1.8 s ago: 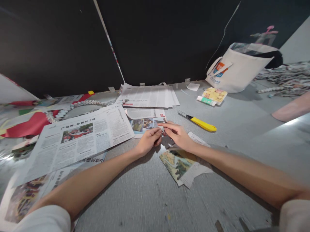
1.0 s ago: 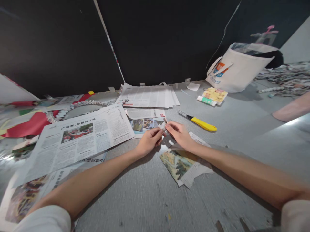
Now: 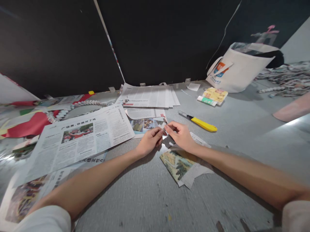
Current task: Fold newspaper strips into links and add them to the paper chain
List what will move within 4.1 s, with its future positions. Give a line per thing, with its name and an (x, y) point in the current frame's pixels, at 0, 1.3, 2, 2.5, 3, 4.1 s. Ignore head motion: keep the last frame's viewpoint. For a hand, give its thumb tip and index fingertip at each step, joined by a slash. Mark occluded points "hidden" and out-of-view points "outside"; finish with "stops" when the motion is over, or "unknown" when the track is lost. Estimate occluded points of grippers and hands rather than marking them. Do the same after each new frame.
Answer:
left hand: (165, 130)/(162, 138) (162, 129)/(163, 134) (162, 128)/(161, 136) (163, 129)/(162, 137) (166, 132)/(159, 138) (151, 123)/(150, 131)
right hand: (165, 127)/(167, 133) (162, 130)/(162, 127) (162, 131)/(161, 129) (162, 132)/(164, 132) (160, 135)/(167, 136) (157, 143)/(158, 146)

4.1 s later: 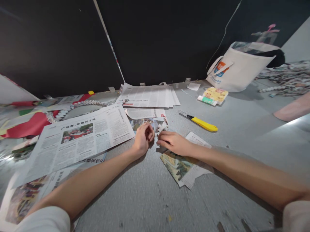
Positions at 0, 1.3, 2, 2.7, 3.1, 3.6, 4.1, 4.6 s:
short folded newspaper chain: (161, 128) (162, 128) (160, 131) (158, 129) (155, 129) (155, 129) (158, 129) (159, 131)
left hand: (151, 123)/(150, 131) (162, 128)/(161, 131) (158, 123)/(158, 130) (158, 124)/(158, 131) (154, 122)/(157, 130) (154, 121)/(155, 130) (157, 123)/(156, 132) (159, 127)/(157, 127)
right hand: (157, 143)/(158, 146) (162, 141)/(162, 145) (166, 139)/(164, 142) (165, 128)/(160, 125) (165, 128)/(161, 126) (164, 129)/(164, 130) (162, 132)/(164, 135) (161, 135)/(163, 136)

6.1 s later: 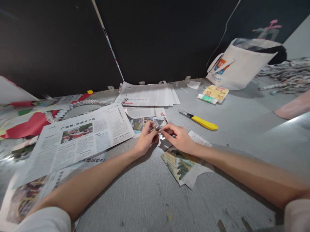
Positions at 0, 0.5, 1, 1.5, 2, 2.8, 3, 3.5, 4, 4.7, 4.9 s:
short folded newspaper chain: (156, 128) (155, 130) (159, 132) (160, 131) (162, 129) (161, 133) (161, 130) stops
left hand: (160, 131)/(154, 129) (157, 129)/(158, 128) (159, 127)/(161, 126) (161, 126)/(164, 127) (161, 125)/(162, 130) (162, 124)/(161, 129) (163, 125)/(163, 129) (163, 127)/(165, 125) (162, 126)/(162, 123) stops
right hand: (161, 133)/(162, 134) (162, 134)/(163, 135) (163, 133)/(162, 134) (164, 129)/(163, 131) (164, 127)/(164, 130) (164, 129)/(163, 130) (164, 129)/(163, 131) (166, 131)/(165, 133) (165, 130)/(163, 131) (164, 131)/(164, 129) (164, 130)/(165, 126)

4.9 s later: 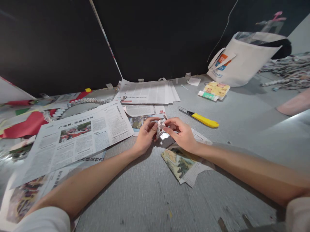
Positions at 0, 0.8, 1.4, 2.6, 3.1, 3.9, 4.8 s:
right hand: (163, 128)/(165, 124) (164, 124)/(165, 130) (161, 128)/(165, 123) (164, 125)/(169, 133) (164, 127)/(171, 134) (163, 127)/(166, 125) (162, 126)/(165, 131)

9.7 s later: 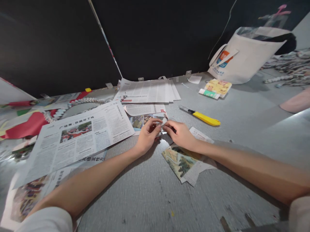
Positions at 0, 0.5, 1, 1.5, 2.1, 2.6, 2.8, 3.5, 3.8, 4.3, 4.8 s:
left hand: (162, 125)/(162, 123) (164, 125)/(163, 122) (164, 125)/(160, 122) (164, 126)/(161, 123) (167, 128)/(164, 127) (167, 129)/(163, 127) (167, 130)/(164, 129) (159, 122)/(156, 119) (161, 124)/(159, 121) (164, 126)/(160, 123) (164, 126)/(163, 123)
right hand: (164, 127)/(166, 132) (165, 125)/(167, 129) (165, 123)/(167, 128) (164, 125)/(166, 126) (166, 128)/(165, 125) (166, 127)/(168, 127) (167, 128)/(168, 129) (163, 128)/(160, 126) (164, 125)/(164, 127) (165, 124)/(168, 128) (165, 126)/(168, 130)

